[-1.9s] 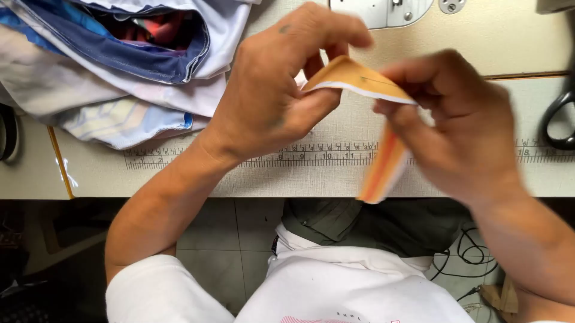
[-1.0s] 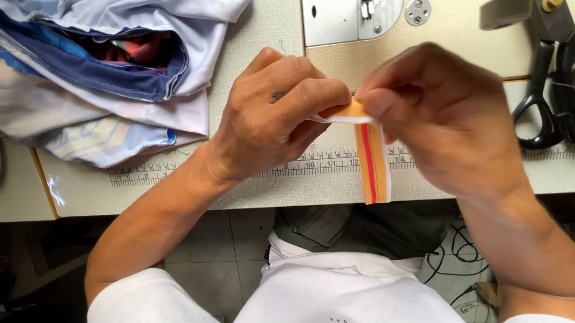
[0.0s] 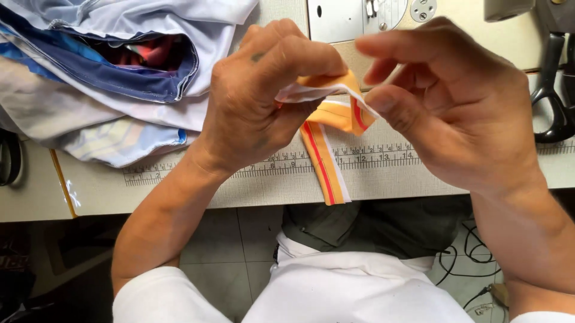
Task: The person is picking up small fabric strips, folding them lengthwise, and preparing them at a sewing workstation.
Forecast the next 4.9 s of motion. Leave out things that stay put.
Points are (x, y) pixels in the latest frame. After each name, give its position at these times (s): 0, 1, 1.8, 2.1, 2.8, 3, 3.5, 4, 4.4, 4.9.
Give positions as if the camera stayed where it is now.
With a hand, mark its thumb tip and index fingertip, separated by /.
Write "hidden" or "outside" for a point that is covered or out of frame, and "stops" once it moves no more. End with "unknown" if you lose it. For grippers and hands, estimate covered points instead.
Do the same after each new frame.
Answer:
orange fabric strip with red stripe and white edge: (346, 88) (320, 49) (354, 87) (353, 72) (368, 106) (365, 102) (364, 102) (365, 107) (314, 70) (361, 95)
left hand: (343, 87)/(335, 69) (318, 59)/(312, 47) (328, 81)/(336, 56) unknown
right hand: (374, 97)/(370, 41) (380, 113)/(404, 61) (365, 107)/(347, 116) (414, 124)/(393, 129) (387, 83)/(381, 89) (395, 84)/(396, 92) (387, 91)/(399, 86) (425, 106)/(433, 96) (424, 93)/(432, 79) (402, 119)/(406, 108)

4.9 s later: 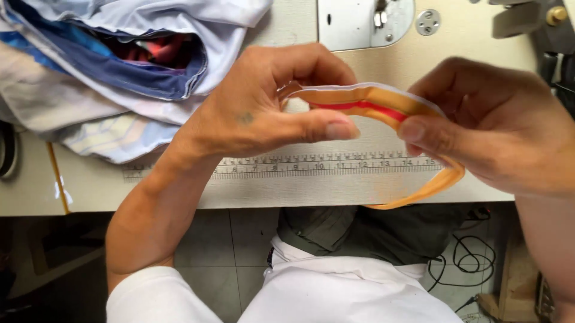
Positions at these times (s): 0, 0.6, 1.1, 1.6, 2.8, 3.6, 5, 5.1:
orange fabric strip with red stripe and white edge: (370, 103) (367, 105) (374, 100) (325, 83) (334, 58) (389, 68) (371, 104) (369, 103)
left hand: (352, 121)/(352, 93) (355, 77)/(356, 78) (373, 81)/(364, 91) (312, 53)/(306, 49) (323, 70)/(336, 48) (293, 40)/(288, 51) (359, 101)/(377, 104) (358, 101)/(375, 105)
right hand: (407, 128)/(411, 118) (392, 129)/(402, 112) (389, 92)/(384, 99) (470, 124)/(464, 131) (321, 143)/(378, 50) (449, 156)/(449, 126) (387, 84)/(385, 92) (387, 88)/(381, 90)

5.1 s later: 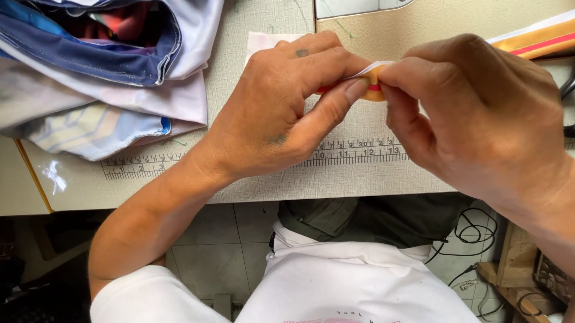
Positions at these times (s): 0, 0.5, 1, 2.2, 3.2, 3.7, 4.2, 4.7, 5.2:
orange fabric strip with red stripe and white edge: (375, 84) (377, 74) (384, 72) (390, 73) (382, 67) (392, 46) (391, 71) (395, 74) (386, 79)
left hand: (362, 83)/(382, 87) (363, 73)/(374, 79) (356, 71)/(365, 80) (373, 81)/(359, 82) (352, 50)/(358, 60) (337, 45)/(341, 41) (362, 62)/(347, 68) (374, 73)/(374, 74) (368, 72)/(365, 76)
right hand: (396, 63)/(389, 66) (385, 65)/(396, 61) (423, 63)/(422, 63) (412, 71)/(398, 51) (429, 44)/(418, 58) (416, 93)/(451, 25) (422, 70)/(433, 67) (419, 63)/(425, 60) (426, 78)/(417, 90)

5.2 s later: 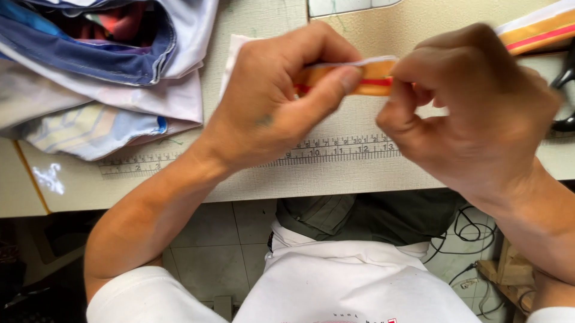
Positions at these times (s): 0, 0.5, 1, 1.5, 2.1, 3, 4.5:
orange fabric strip with red stripe and white edge: (376, 78) (386, 27) (370, 73) (369, 77) (377, 64) (372, 63) (357, 69)
left hand: (356, 71)/(354, 75) (341, 54)/(340, 60) (358, 102)/(346, 67) (344, 57)/(348, 50) (349, 48)/(350, 60) (360, 73)/(366, 53) (355, 72)/(344, 79)
right hand: (415, 77)/(406, 88) (473, 57)/(469, 46) (390, 77)/(389, 68) (389, 110)/(404, 106) (412, 62)/(406, 68) (394, 47)/(407, 50) (382, 62)/(364, 67)

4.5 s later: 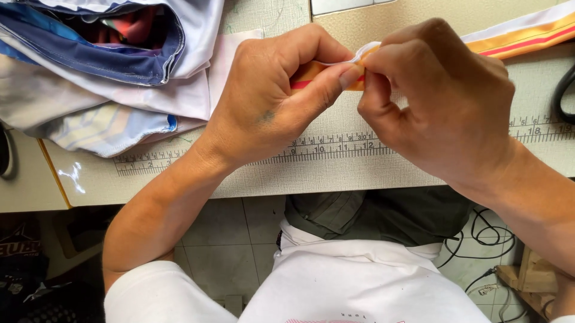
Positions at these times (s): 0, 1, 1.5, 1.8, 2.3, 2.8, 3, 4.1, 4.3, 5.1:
orange fabric strip with red stripe and white edge: (359, 68) (377, 67) (386, 64) (381, 84) (363, 78) (390, 72) (381, 92) (394, 58) (374, 66) (390, 82)
left hand: (357, 71)/(346, 79) (359, 60)/(360, 76) (355, 58)/(352, 78) (345, 63)/(345, 80) (334, 75)/(321, 72) (361, 71)/(334, 76) (363, 75)/(356, 63) (329, 48)/(325, 65) (344, 78)/(351, 60) (359, 75)/(363, 70)
right hand: (385, 61)/(367, 66) (399, 53)/(406, 60) (425, 51)/(432, 62) (447, 62)/(433, 76) (396, 65)/(380, 61) (436, 79)/(433, 78) (407, 84)/(420, 61) (502, 26)/(515, 57) (382, 106)/(401, 39) (422, 106)/(432, 105)

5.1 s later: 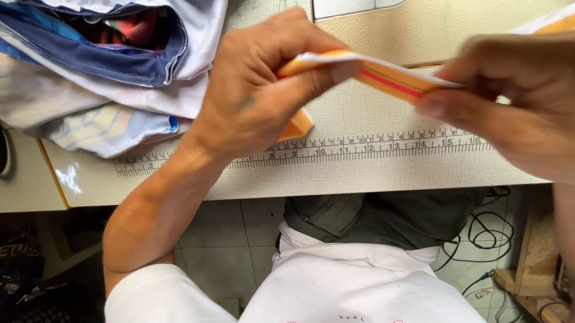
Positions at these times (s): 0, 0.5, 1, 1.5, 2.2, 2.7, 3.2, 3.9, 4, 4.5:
orange fabric strip with red stripe and white edge: (388, 79) (377, 66) (382, 72) (321, 27) (393, 67) (405, 54) (384, 72) (372, 56) (382, 35) (343, 60)
left hand: (357, 71)/(360, 66) (362, 73)/(382, 70) (355, 71)/(361, 76) (302, 43)/(330, 39) (378, 87)/(364, 71) (344, 62)/(326, 59) (384, 68)/(361, 59) (323, 34)/(321, 49) (309, 19)/(308, 40) (305, 62)/(336, 26)
right hand: (419, 104)/(429, 103) (395, 66)/(397, 63) (424, 69)/(415, 68) (487, 72)/(487, 81) (401, 80)/(417, 60) (472, 58)/(493, 42) (410, 58)/(414, 63) (492, 38)/(477, 31) (520, 39)/(506, 32) (369, 81)/(373, 71)

